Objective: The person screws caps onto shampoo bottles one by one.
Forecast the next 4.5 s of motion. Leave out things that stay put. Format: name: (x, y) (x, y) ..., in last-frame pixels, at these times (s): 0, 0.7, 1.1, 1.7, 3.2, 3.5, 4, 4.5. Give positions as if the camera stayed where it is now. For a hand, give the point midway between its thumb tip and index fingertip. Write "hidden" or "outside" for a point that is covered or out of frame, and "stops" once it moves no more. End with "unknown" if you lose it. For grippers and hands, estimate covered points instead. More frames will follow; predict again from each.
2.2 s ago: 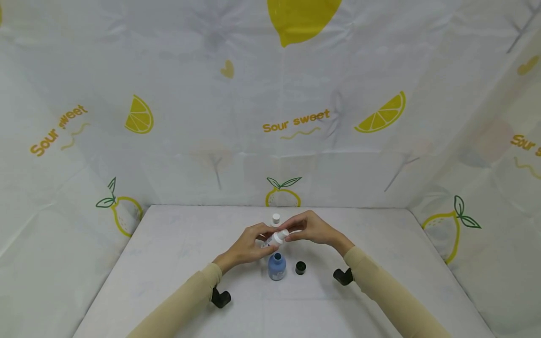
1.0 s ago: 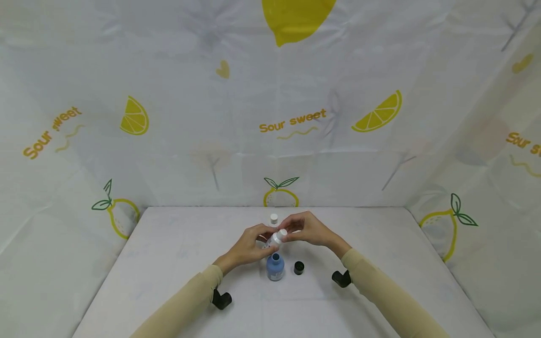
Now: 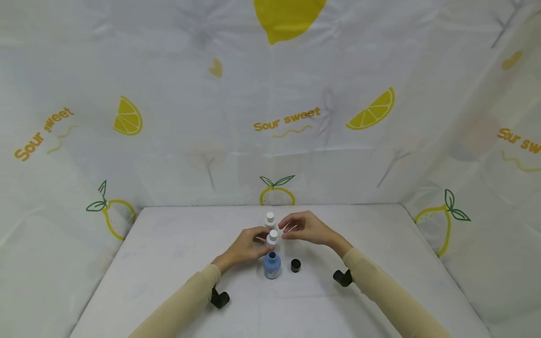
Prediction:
blue shampoo bottle: (271, 266) (271, 266) (271, 266) (271, 266) (271, 264) (269, 262) (269, 257) (268, 255)
black bottle cap: (296, 266) (296, 266) (296, 266) (296, 266) (295, 264) (295, 264) (291, 250) (287, 244)
left hand: (280, 243) (277, 244) (270, 247) (270, 261) (278, 264) (275, 261) (277, 258) (277, 257)
right hand: (289, 233) (292, 235) (296, 237) (299, 242) (303, 266) (303, 265) (298, 251) (292, 246)

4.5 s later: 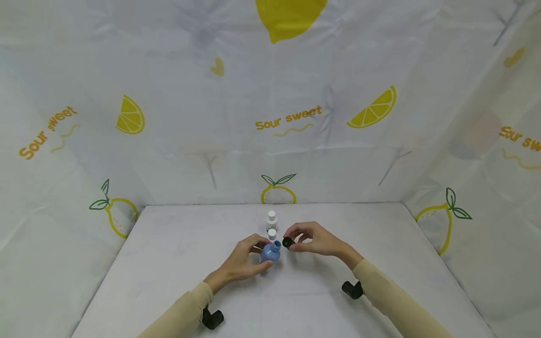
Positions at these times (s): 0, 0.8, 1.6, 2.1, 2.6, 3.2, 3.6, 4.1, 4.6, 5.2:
right hand: (294, 245) (288, 245) (283, 249) (282, 251) (283, 251) (285, 254) stops

